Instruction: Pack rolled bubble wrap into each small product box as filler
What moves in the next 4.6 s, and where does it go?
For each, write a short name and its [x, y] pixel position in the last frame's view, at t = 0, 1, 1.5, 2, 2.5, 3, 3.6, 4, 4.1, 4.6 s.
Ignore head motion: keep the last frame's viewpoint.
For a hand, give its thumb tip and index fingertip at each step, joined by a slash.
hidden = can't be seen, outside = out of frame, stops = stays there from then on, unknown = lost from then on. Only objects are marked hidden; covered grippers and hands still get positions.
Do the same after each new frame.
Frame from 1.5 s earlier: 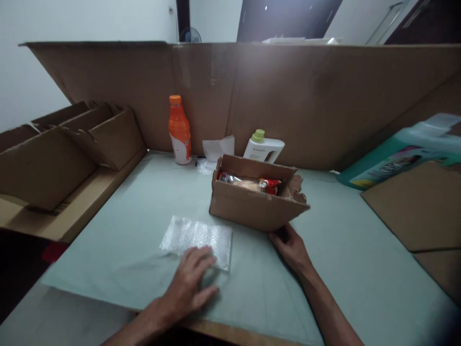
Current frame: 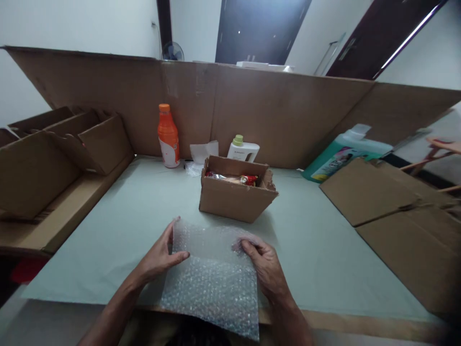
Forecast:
cardboard box with red snack bag: [235, 191] [221, 198] [220, 190] stops
wide bubble wrap sheet: [212, 274] [218, 249] [220, 267] [215, 269] [213, 271] [214, 265] [212, 267] [213, 270] [213, 275] [207, 277]
left hand: [186, 247]/[181, 218] [198, 221]/[197, 213] [201, 256]/[204, 230] [193, 305]/[198, 261] [177, 306]/[191, 288] [186, 256]/[184, 261] [185, 254]/[182, 239] [183, 254]/[181, 259] [184, 249]/[184, 253] [194, 262]/[204, 249]
right hand: [241, 239]/[234, 240] [238, 216]/[242, 198] [236, 246]/[230, 233] [251, 308]/[248, 276] [251, 307]/[240, 304] [239, 260]/[239, 257] [242, 262]/[237, 259] [241, 265]/[235, 253] [240, 271]/[233, 259] [232, 326]/[224, 290]

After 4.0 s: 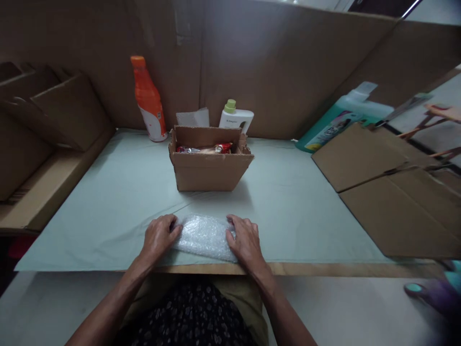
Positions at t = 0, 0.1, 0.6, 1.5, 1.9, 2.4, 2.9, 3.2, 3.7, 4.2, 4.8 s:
wide bubble wrap sheet: [205, 236] [205, 241] [199, 242] [202, 236] [201, 235] [201, 230] [199, 246] [211, 245] [245, 140] [232, 165] [237, 163]
left hand: [176, 224]/[174, 229] [176, 220]/[176, 223] [186, 230]/[195, 219] [189, 239]/[193, 237] [188, 253]/[191, 238] [189, 232]/[186, 219] [196, 250]/[200, 230] [206, 252]/[208, 216] [189, 170]/[198, 167] [189, 169]/[197, 158] [195, 176]/[186, 162]
right hand: [231, 231]/[226, 221] [230, 236]/[224, 226] [222, 279]/[214, 252] [221, 250]/[217, 241] [204, 252]/[197, 246] [209, 244]/[202, 234] [207, 260]/[209, 224] [217, 250]/[213, 244] [253, 139]/[245, 132] [239, 162]/[233, 160] [232, 182]/[235, 175]

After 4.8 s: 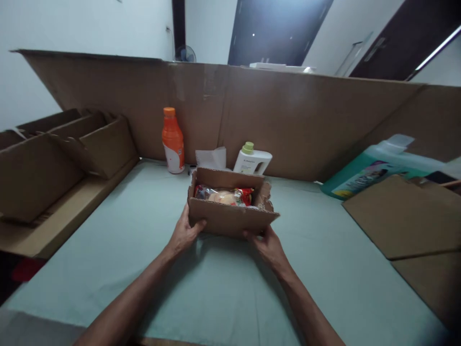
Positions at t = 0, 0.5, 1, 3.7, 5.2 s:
cardboard box with red snack bag: [229, 206] [226, 228] [155, 217] hidden [84, 178]
cardboard box with tissue packs: [432, 286] [432, 286] hidden outside [260, 232]
left hand: [205, 220]/[197, 201] [184, 253]/[174, 227] [128, 246]/[113, 236] [194, 290]/[198, 271] [199, 167]/[199, 152]
right hand: [245, 232]/[249, 222] [239, 251]/[244, 229] [182, 225]/[182, 213] [432, 338]/[427, 343] [274, 272]/[273, 266]

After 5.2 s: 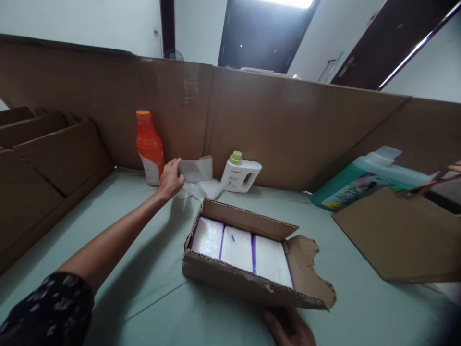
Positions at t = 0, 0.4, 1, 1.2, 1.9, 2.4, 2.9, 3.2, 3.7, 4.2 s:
cardboard box with tissue packs: [249, 261] [245, 258] [239, 274] [239, 274] [239, 274] [243, 281] [207, 277] stops
long bubble wrap strip: [196, 169] [188, 180] outside outside outside [204, 332] [204, 332] [204, 332] [201, 328] outside
left hand: [180, 178]/[180, 160] [172, 185]/[172, 184] outside outside outside/[142, 338] [189, 278]/[188, 238] [159, 278]/[150, 242] outside/[182, 311] [130, 313]/[128, 289] [149, 308]/[153, 304]
right hand: [265, 309]/[263, 298] [265, 307]/[262, 291] outside/[249, 340] outside outside [265, 322]/[273, 287] [251, 291]/[254, 265] outside/[190, 311] [276, 334]/[276, 314] outside

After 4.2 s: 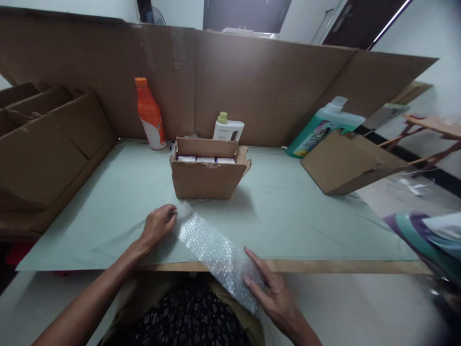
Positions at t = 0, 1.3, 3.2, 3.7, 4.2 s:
long bubble wrap strip: [215, 252] [199, 229] [228, 157] [212, 168] [214, 167]
left hand: [175, 213]/[177, 212] [190, 218]/[190, 200] [189, 154]/[199, 154] [193, 165]/[196, 169] [202, 150]/[206, 156]
right hand: [246, 276]/[240, 250] [206, 245]/[198, 236] [257, 159]/[247, 156] [234, 166]/[226, 169] [231, 153]/[230, 162]

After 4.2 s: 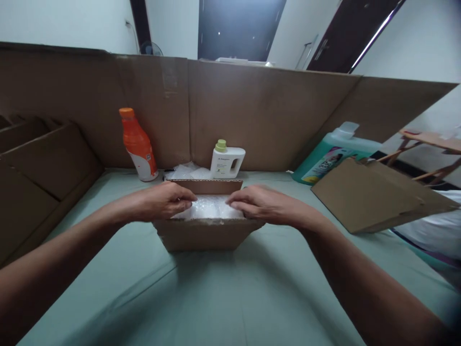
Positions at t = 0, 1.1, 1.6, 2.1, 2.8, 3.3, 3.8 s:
cardboard box with tissue packs: [207, 219] [208, 227] [101, 206] [91, 172] [98, 171] stops
cardboard box with white carton: [367, 196] [367, 196] [367, 196] [367, 196] [367, 196] [367, 196] [376, 200]
long bubble wrap strip: [210, 208] [65, 160] stops
left hand: [193, 202]/[198, 205] [162, 273]/[147, 242] unknown
right hand: [232, 202]/[231, 212] [219, 254]/[224, 237] [139, 209]/[139, 190] [106, 190]/[115, 176] [110, 209]/[105, 198] [222, 259]/[217, 254] [393, 193]/[394, 193]

